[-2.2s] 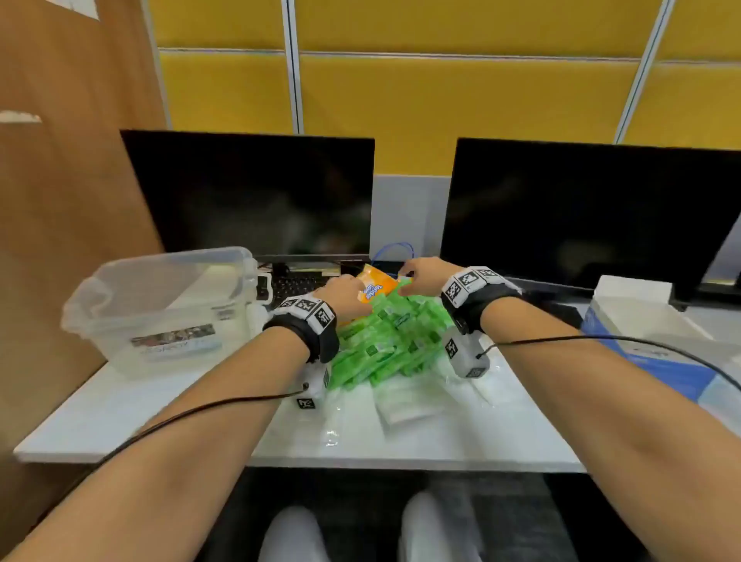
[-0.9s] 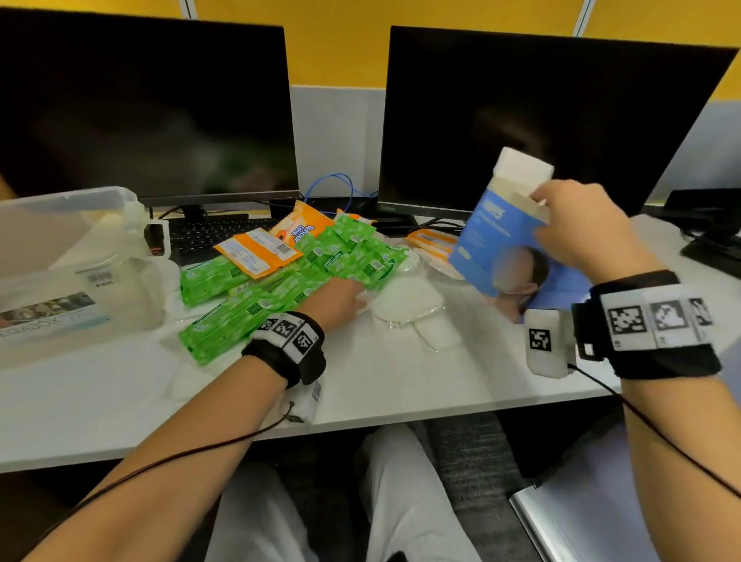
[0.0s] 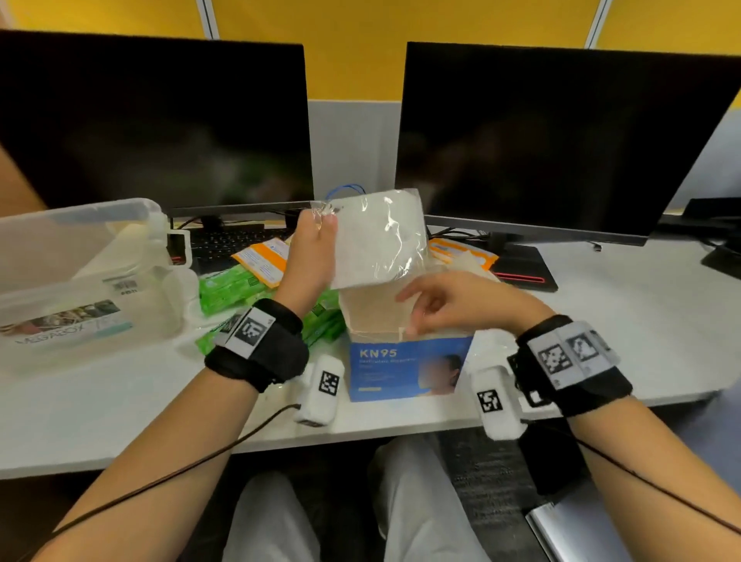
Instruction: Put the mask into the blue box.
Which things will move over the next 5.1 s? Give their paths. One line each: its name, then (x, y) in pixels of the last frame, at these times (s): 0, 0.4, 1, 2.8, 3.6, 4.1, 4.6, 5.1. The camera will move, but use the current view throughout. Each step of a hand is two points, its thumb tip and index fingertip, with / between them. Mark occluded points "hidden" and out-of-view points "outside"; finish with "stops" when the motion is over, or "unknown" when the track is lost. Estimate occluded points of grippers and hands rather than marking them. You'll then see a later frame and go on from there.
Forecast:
blue KN95 box: (408, 345) (412, 352) (432, 335) (434, 350) stops
wrapped white mask: (376, 239) (395, 257) hidden hidden hidden hidden hidden hidden
wrapped white mask: hidden hidden hidden (243, 350) (434, 228) (445, 275) hidden hidden
wrapped white mask: (365, 363) (365, 363) (365, 363) (365, 363) (349, 382) (313, 283) (386, 219) (420, 235)
left hand: (329, 212)/(333, 216) (353, 246)/(353, 252) (383, 276)/(394, 265) (215, 364)/(201, 368) (335, 392)/(324, 365) (306, 252)/(312, 229) (340, 217)/(364, 199) (410, 261)/(394, 225)
right hand: (406, 331)/(398, 301) (418, 244)/(418, 243) (398, 294)/(407, 298) (273, 312)/(261, 310) (452, 177)/(445, 155) (444, 223)/(439, 223) (399, 291)/(392, 287) (442, 237)/(442, 230)

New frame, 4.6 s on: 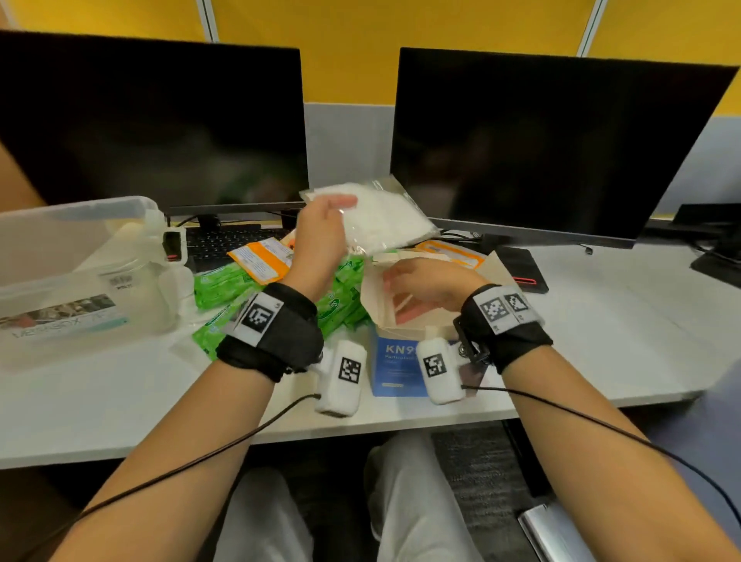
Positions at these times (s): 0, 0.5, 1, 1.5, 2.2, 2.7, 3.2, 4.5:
blue KN95 box: (417, 345) (417, 345) (422, 341) (421, 331) (418, 338) (416, 338) (416, 338) (428, 327)
wrapped white mask: (376, 218) (410, 234) (432, 295) (411, 291) (413, 293) (402, 300) hidden hidden
left hand: (331, 215)/(354, 198) (399, 258)/(384, 224) (383, 287)/(391, 256) (370, 281)/(377, 265) (373, 282)/(383, 259) (376, 282)/(380, 260) (376, 272)/(382, 255) (387, 285)/(386, 266)
right hand: (389, 288)/(382, 285) (430, 235)/(431, 229) (430, 281)/(422, 243) (441, 282)/(434, 281) (429, 286)/(426, 204) (418, 316)/(414, 239) (400, 308)/(403, 253) (482, 317)/(492, 311)

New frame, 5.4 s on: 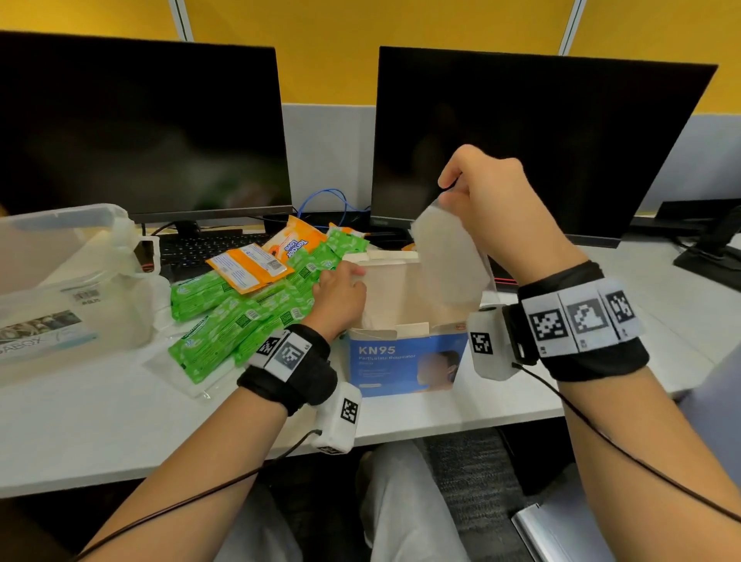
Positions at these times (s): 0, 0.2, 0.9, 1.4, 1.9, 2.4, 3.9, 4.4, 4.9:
wrapped white mask: (449, 257) (419, 290) hidden hidden hidden hidden hidden hidden hidden
wrapped white mask: (179, 375) (179, 375) (179, 375) (187, 377) (194, 378) (201, 380) (376, 184) (442, 280) (379, 310)
left hand: (357, 281)/(361, 271) (361, 281)/(361, 270) (362, 274)/(371, 267) (296, 261)/(297, 258) (226, 371)/(183, 330) (218, 366)/(170, 341) (326, 212)/(316, 201) (364, 277)/(363, 239) (362, 293)/(344, 265)
right hand: (448, 189)/(447, 175) (399, 255)/(404, 215) (363, 299)/(376, 319) (283, 257)/(280, 243) (238, 355)/(237, 344) (240, 343)/(244, 344) (396, 218)/(397, 196) (455, 260)/(454, 254) (381, 302)/(393, 315)

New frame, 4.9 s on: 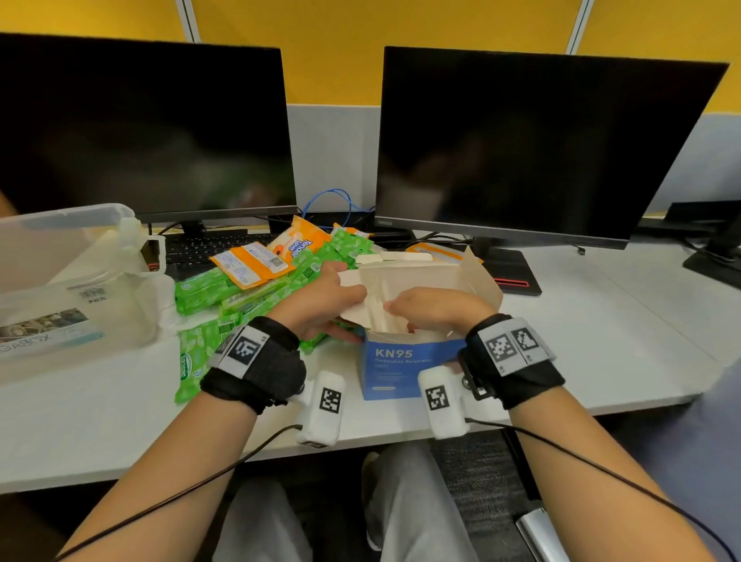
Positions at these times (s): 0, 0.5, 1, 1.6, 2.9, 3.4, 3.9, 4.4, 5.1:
blue KN95 box: (417, 342) (466, 332) (496, 331) stops
clear plastic bin: (67, 290) (67, 290) (67, 290) (67, 290) (67, 290) (10, 293) (7, 291) (20, 290) (118, 298)
left hand: (365, 293)/(347, 265) (420, 286)/(410, 266) (297, 293)/(282, 278) (224, 314)/(193, 317) (225, 305)/(192, 287) (223, 308)/(192, 284) (231, 315)/(208, 309) (203, 283)/(207, 288) (260, 157)/(263, 140)
right hand: (384, 302)/(396, 316) (423, 282)/(437, 302) (317, 246)/(313, 236) (280, 323)/(269, 287) (262, 314)/(269, 277) (261, 314)/(268, 277) (261, 314)/(268, 277) (260, 314)/(267, 276) (356, 189)/(386, 148)

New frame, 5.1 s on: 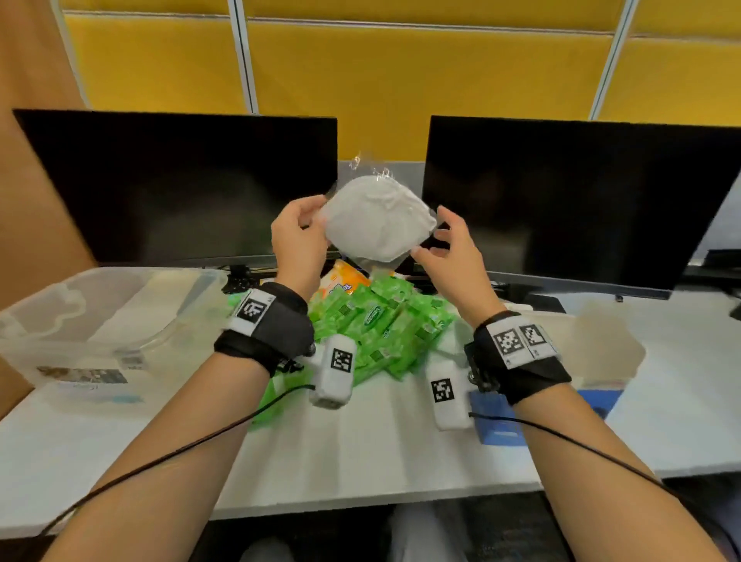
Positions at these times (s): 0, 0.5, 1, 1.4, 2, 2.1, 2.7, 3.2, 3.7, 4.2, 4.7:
blue KN95 box: (562, 382) (562, 382) (516, 384) (503, 387) (504, 382) (511, 371) stops
wrapped white mask: (377, 217) (560, 246) (542, 342) (484, 351) hidden hidden hidden hidden hidden hidden hidden
clear plastic bin: (110, 342) (110, 342) (110, 342) (110, 342) (110, 342) (110, 342) (110, 342) (110, 342) (88, 344) stops
yellow-green wipes pack: (291, 320) (291, 320) (291, 320) (291, 320) (291, 320) (291, 320) (291, 320) (291, 320) (291, 320) (303, 310) (326, 296)
left hand: (326, 215)/(329, 200) (480, 284)/(482, 268) (467, 321)/(463, 306) (468, 320)/(456, 303) (460, 299)/(463, 294) (442, 289)/(445, 284) (276, 365)/(259, 356) (268, 343)/(249, 322) (268, 344)/(250, 327) (268, 334)/(269, 333) (279, 262)/(283, 267)
right hand: (412, 245)/(439, 206) (594, 227)/(601, 210) (563, 327)/(557, 321) (485, 344)/(485, 350) (469, 298)/(478, 302) (441, 274)/(450, 272) (303, 373)/(288, 353) (312, 364)/(317, 325) (309, 371)/(317, 326) (309, 372)/(317, 326) (325, 292)/(331, 283)

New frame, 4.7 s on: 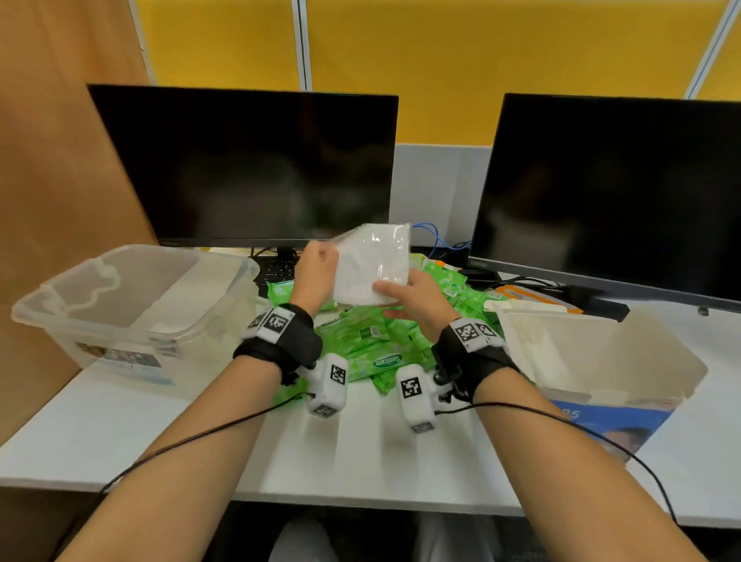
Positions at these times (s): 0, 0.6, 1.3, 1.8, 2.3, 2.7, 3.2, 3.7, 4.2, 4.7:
blue KN95 box: (602, 382) (602, 382) (602, 382) (602, 382) (602, 382) (602, 382) (602, 382) (602, 382) (602, 382) (581, 405)
wrapped white mask: (370, 264) (374, 309) (371, 308) (370, 308) (397, 235) (557, 215) (603, 349) hidden hidden hidden
wrapped white mask: hidden hidden hidden hidden (334, 264) (438, 239) (531, 271) (563, 300) (550, 298) (632, 308)
yellow-green wipes pack: (372, 286) (401, 271) stops
left hand: (330, 248)/(333, 254) (312, 333)/(299, 328) (320, 346)/(306, 335) (318, 343)/(303, 328) (327, 231)/(322, 243) (403, 189)/(408, 217) (473, 238)/(505, 229) (513, 296)/(532, 275) (501, 305)/(507, 280) (555, 338)/(558, 316)
right hand: (376, 282)/(382, 273) (385, 320)/(384, 321) (389, 318)/(388, 316) (388, 316)/(386, 318) (422, 250)/(420, 256) (604, 204)/(601, 222) (639, 328)/(631, 332) (576, 363)/(578, 374) (575, 339)/(558, 322) (662, 278)/(656, 259)

